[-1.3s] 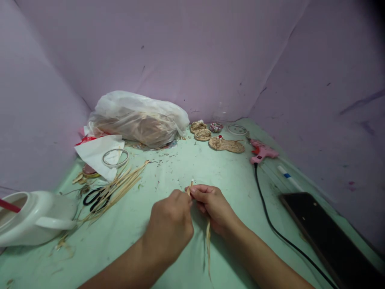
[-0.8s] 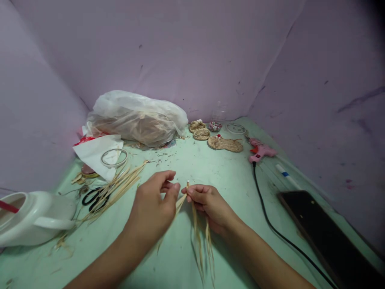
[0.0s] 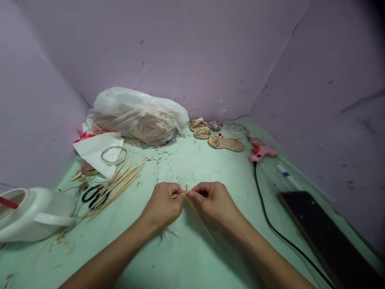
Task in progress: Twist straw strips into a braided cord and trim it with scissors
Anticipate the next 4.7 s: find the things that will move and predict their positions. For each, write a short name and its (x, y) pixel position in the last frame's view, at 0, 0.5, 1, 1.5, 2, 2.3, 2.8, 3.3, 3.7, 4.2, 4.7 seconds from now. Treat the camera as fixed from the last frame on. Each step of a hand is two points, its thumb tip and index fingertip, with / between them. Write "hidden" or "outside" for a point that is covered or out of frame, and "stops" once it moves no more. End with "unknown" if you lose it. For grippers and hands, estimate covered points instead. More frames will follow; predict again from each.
braided straw cord with loose strands: (186, 195) (183, 195) (189, 199) (200, 209) (192, 192) (192, 190) (193, 193) (189, 196) stops
left hand: (184, 194)/(180, 204) (183, 192)/(182, 196) (186, 195)/(185, 202) (200, 207)/(201, 225) (193, 193)/(189, 203) (192, 192)/(187, 201) (192, 203)/(199, 204) (187, 193)/(190, 191) (189, 201)/(190, 207) (187, 198)/(186, 205) (186, 197)/(178, 200)
right hand: (189, 192)/(189, 199) (186, 209)/(178, 209) (192, 184)/(191, 187) (192, 196)/(201, 202) (187, 193)/(191, 200) (190, 192)/(191, 202) (191, 189)/(188, 191) (187, 191)/(191, 203) (187, 194)/(186, 189) (193, 197)/(192, 206) (192, 215)/(183, 213)

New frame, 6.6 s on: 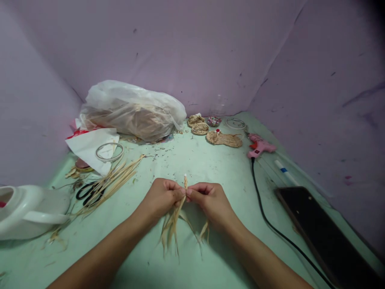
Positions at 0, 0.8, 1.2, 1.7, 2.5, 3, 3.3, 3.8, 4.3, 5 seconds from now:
braided straw cord with loose strands: (185, 192) (190, 188) (184, 190) (185, 189) (185, 191) (181, 189) (184, 194) (190, 188) (190, 189) (190, 185)
left hand: (187, 191)/(186, 202) (185, 199)/(190, 204) (188, 192)/(185, 201) (183, 192)/(186, 201) (184, 189)/(182, 196) (182, 182)/(178, 191) (187, 184)/(186, 195) (191, 186)/(191, 195) (187, 187)/(190, 195) (187, 187)/(188, 183)
right hand: (186, 192)/(185, 197) (188, 185)/(191, 191) (183, 189)/(184, 196) (184, 190)/(184, 194) (184, 207)/(178, 206) (187, 195)/(185, 202) (184, 190)/(185, 187) (186, 194)/(184, 194) (189, 185)/(191, 196) (185, 185)/(187, 196)

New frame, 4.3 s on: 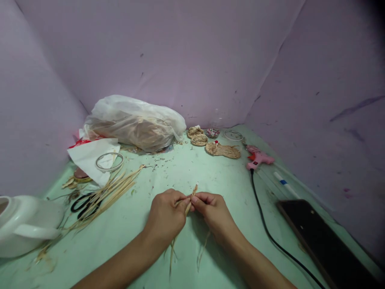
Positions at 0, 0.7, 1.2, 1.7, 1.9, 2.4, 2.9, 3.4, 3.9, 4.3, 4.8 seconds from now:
braided straw cord with loose strands: (191, 201) (191, 197) (190, 199) (188, 199) (185, 199) (184, 200) (195, 210) (191, 198) (192, 196) (194, 195) (189, 199)
left hand: (187, 199)/(191, 207) (188, 199)/(188, 194) (189, 207)/(191, 216) (187, 203)/(186, 212) (185, 201)/(184, 208) (183, 203)/(182, 205) (195, 210)/(193, 221) (193, 204)/(193, 212) (188, 200)/(187, 206) (196, 223)/(204, 224) (193, 205)/(191, 213)
right hand: (190, 197)/(192, 209) (185, 196)/(188, 208) (185, 200)/(190, 197) (191, 203)/(190, 213) (188, 211)/(185, 219) (181, 235)/(177, 235) (191, 193)/(194, 205) (187, 195)/(186, 209) (191, 198)/(192, 209) (192, 196)/(190, 198) (186, 202)/(190, 213)

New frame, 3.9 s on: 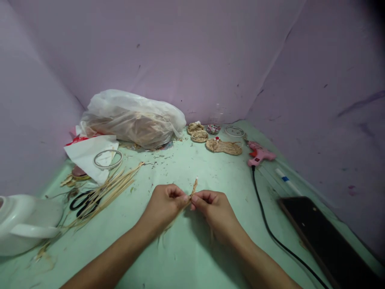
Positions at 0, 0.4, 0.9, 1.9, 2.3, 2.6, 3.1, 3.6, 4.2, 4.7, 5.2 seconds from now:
braided straw cord with loose strands: (192, 194) (194, 193) (189, 197) (185, 199) (183, 197) (185, 199) (185, 200) (191, 198) (195, 193) (189, 199) (191, 196)
left hand: (188, 198)/(186, 204) (196, 222)/(203, 223) (192, 204)/(190, 212) (183, 201)/(184, 208) (183, 199)/(182, 204) (185, 198)/(182, 206) (186, 197)/(183, 205) (189, 205)/(188, 211) (188, 207)/(193, 213) (190, 197)/(188, 197) (191, 206)/(191, 212)
right hand: (190, 196)/(192, 208) (191, 195)/(190, 196) (185, 201)/(190, 212) (187, 212)/(182, 219) (180, 232)/(176, 234) (206, 184)/(209, 190) (202, 185)/(205, 193) (187, 203)/(188, 215) (190, 195)/(190, 201) (185, 199)/(191, 209) (186, 199)/(188, 205)

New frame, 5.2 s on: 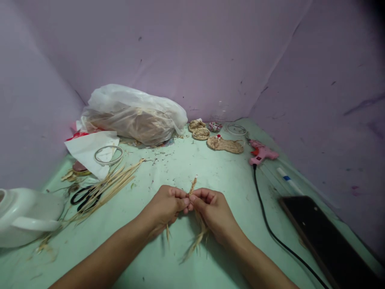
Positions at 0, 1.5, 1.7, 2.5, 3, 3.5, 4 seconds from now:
braided straw cord with loose strands: (191, 193) (187, 200) (196, 204) (200, 210) (189, 195) (190, 194) (194, 191)
left hand: (192, 203)/(191, 209) (187, 205)/(186, 204) (195, 209)/(193, 214) (198, 215)/(199, 234) (191, 200)/(190, 206) (192, 198)/(189, 192) (189, 204)/(193, 207)
right hand: (187, 196)/(188, 202) (190, 202)/(189, 194) (197, 186)/(197, 197) (195, 185)/(194, 197) (183, 200)/(187, 208) (187, 198)/(189, 207) (192, 192)/(193, 198)

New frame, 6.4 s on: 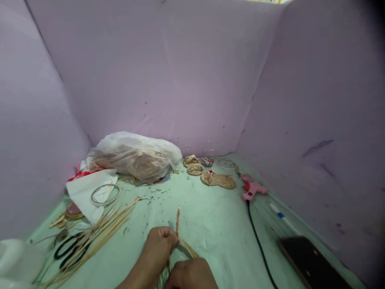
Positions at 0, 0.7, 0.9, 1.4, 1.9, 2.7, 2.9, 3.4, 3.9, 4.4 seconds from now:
braided straw cord with loose strands: (178, 233) (171, 227) (172, 231) (175, 233) (191, 252) (184, 243) (185, 241) (189, 240) (189, 240) (182, 242)
left hand: (177, 240)/(173, 247) (175, 228)/(166, 240) (176, 229)/(166, 242) (178, 234)/(170, 247) (189, 254)/(184, 267) (185, 249)/(183, 259) (183, 249)/(181, 255) (187, 269)/(196, 272) (180, 245)/(182, 233) (181, 252)/(181, 259)

